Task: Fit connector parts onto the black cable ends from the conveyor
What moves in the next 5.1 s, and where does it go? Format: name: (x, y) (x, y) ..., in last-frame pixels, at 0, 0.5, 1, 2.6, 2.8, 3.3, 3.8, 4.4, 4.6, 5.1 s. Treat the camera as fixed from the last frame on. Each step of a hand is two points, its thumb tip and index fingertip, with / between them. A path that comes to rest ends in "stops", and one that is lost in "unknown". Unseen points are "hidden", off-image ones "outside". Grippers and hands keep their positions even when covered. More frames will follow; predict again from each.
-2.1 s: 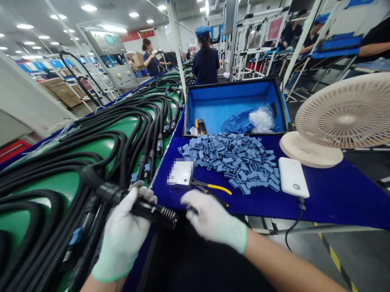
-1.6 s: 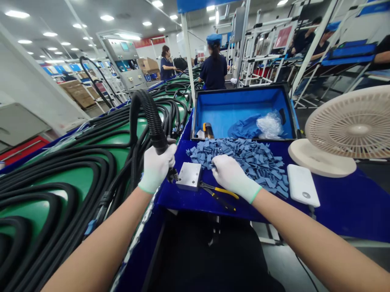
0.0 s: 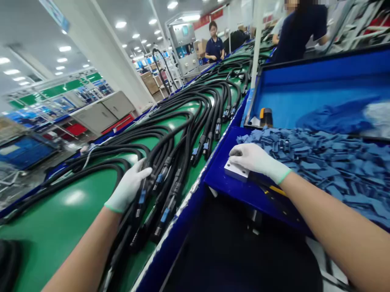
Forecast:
black corrugated hose with connector: (148, 166) (200, 155) stops
black corrugated hose with connector: hidden hidden (171, 164) (212, 176) (214, 175) (219, 176) (221, 172) (222, 179) (223, 179) (234, 158)
yellow and black handled pliers: (275, 195) (275, 195) (275, 195) (257, 187) (253, 187) (254, 188) (262, 179) (278, 188) stops
small blue plastic clip: (143, 196) (194, 170) stops
left hand: (153, 168)/(152, 159) (165, 197)/(164, 188) (183, 172)/(181, 172) (244, 171)/(243, 164) (252, 163)/(250, 153) (264, 163)/(268, 154) (263, 159)/(257, 148) (263, 188)/(280, 191) (260, 190)/(282, 192) (254, 183)/(255, 187)
right hand: (232, 158)/(232, 158) (233, 158)/(231, 157) (204, 208)/(196, 192) (261, 199)/(250, 187) (258, 200)/(257, 195) (260, 194)/(255, 185) (279, 195)/(270, 180) (273, 203)/(273, 178) (273, 211)/(272, 185) (276, 197)/(286, 182)

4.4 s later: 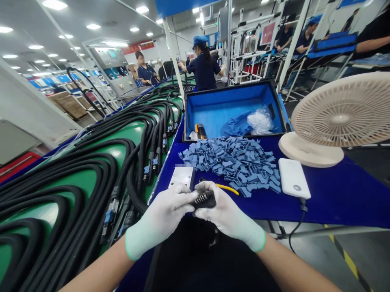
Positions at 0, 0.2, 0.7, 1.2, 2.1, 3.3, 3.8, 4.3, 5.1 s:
black corrugated hose with connector: (155, 209) (157, 209) (165, 183) (140, 158) hidden (67, 215) (84, 291) (84, 291) hidden
black corrugated hose with connector: hidden hidden hidden hidden hidden hidden outside outside (111, 213)
small blue plastic clip: hidden hidden hidden hidden (235, 186) (70, 271) outside outside hidden
left hand: (191, 202)/(202, 199) (190, 205)/(203, 200) (184, 200)/(187, 203) (160, 159)/(160, 159) unknown
right hand: (198, 213)/(197, 189) (198, 220)/(195, 197) (199, 206)/(205, 190) (248, 196)/(243, 187) (230, 191)/(230, 186) (172, 180)/(174, 180) (173, 182)/(175, 181) (168, 185)/(167, 185) (170, 255)/(162, 227)

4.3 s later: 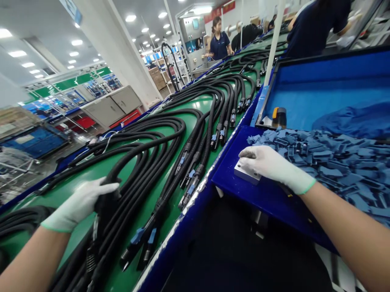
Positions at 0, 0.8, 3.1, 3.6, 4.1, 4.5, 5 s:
black corrugated hose with connector: (111, 182) (194, 166) (214, 177) (214, 177) (216, 181) (216, 184) (230, 161)
yellow and black handled pliers: (293, 194) (293, 194) (282, 188) (275, 187) (369, 208) stops
left hand: (120, 179)/(122, 181) (207, 165)/(202, 169) (268, 164)/(262, 156) (267, 163)/(262, 156) (266, 194)/(278, 189) (265, 195)/(282, 183) (253, 179)/(255, 184)
right hand: (241, 162)/(238, 162) (242, 230)/(236, 200) (285, 203)/(269, 187) (291, 203)/(279, 198) (284, 213)/(280, 179) (278, 216)/(270, 172) (278, 210)/(282, 186)

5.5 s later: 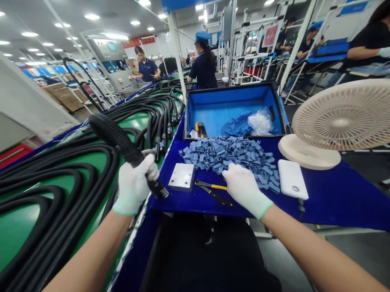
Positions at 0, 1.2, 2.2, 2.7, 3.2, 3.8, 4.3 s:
black corrugated hose with connector: (132, 154) (160, 144) (89, 255) hidden hidden hidden hidden
black corrugated hose with connector: hidden hidden outside outside (100, 213) (137, 223) (134, 212)
yellow and black handled pliers: (213, 191) (213, 191) (213, 191) (213, 191) (213, 191) (210, 189) (185, 194)
small blue plastic clip: hidden (172, 168) outside hidden hidden hidden hidden
left hand: (156, 156)/(155, 153) (173, 152)/(172, 149) outside outside/(14, 242) unknown
right hand: (231, 176)/(229, 179) (168, 175)/(176, 176) (173, 178)/(174, 177) (122, 282)/(114, 245) (168, 237)/(154, 223) (217, 199)/(217, 198) (190, 210)/(174, 208)

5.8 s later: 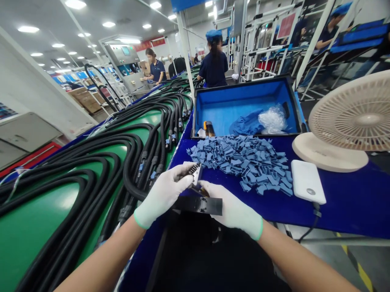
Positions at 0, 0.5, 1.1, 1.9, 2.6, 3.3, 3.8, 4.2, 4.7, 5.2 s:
black corrugated hose with connector: (155, 200) (160, 198) (157, 204) (170, 179) (148, 142) (164, 143) (151, 147) (57, 247) outside outside
yellow and black handled pliers: (204, 193) (207, 193) (224, 191) stops
small blue plastic clip: hidden hidden hidden hidden hidden (182, 167) (170, 169) outside (116, 219) (116, 219)
left hand: (194, 177)/(197, 165) (194, 175)/(193, 164) (197, 197)/(206, 190) (196, 204)/(196, 203) (171, 147)/(170, 143) (181, 150)/(180, 147) (164, 151)/(165, 148) (73, 240)/(88, 227) outside (70, 229)/(65, 251)
right hand: (202, 206)/(195, 193) (207, 202)/(202, 195) (207, 208)/(202, 178) (207, 201)/(212, 184) (247, 189)/(244, 182) (186, 172)/(187, 174) (176, 175)/(182, 175) (179, 174)/(180, 175) (179, 175)/(181, 175) (121, 277)/(125, 230)

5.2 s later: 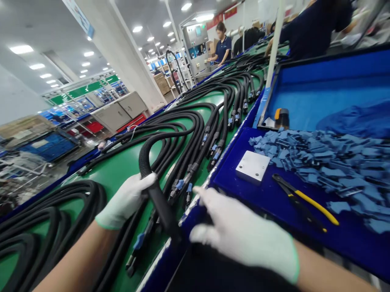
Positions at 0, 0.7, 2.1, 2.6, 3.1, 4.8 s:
black corrugated hose with connector: (147, 174) (218, 181) (216, 180) (222, 177) (222, 176) (220, 163)
yellow and black handled pliers: (303, 202) (303, 202) (270, 184) (278, 185) (271, 184) (319, 193)
left hand: (164, 171)/(159, 184) (234, 208)/(249, 218) (248, 174)/(246, 169) (264, 164)/(262, 159) (263, 163)/(261, 157) (241, 172)/(245, 172)
right hand: (198, 224)/(197, 189) (278, 239)/(275, 252) (273, 206)/(262, 197) (283, 208)/(271, 192) (286, 202)/(272, 197) (264, 222)/(268, 200)

